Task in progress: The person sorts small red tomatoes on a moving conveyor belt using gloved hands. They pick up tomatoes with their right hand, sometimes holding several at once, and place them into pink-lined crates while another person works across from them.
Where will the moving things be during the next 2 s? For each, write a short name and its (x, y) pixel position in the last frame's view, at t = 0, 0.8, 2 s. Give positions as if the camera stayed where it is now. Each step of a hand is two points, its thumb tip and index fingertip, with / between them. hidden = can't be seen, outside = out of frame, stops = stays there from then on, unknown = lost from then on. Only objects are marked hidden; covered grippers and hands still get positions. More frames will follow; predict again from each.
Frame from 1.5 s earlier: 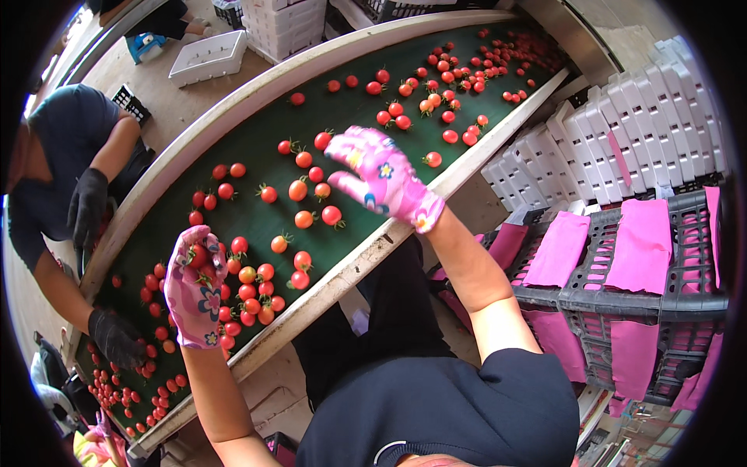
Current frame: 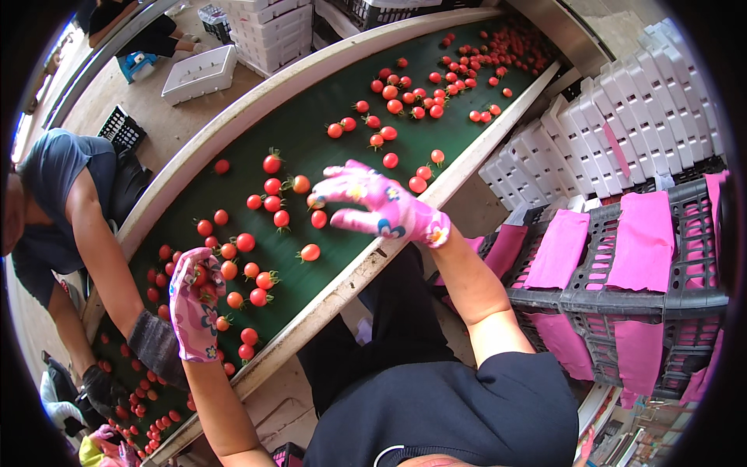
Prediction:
right hand: (338, 224)/(325, 196) (374, 147)/(389, 107) (440, 204)/(436, 199)

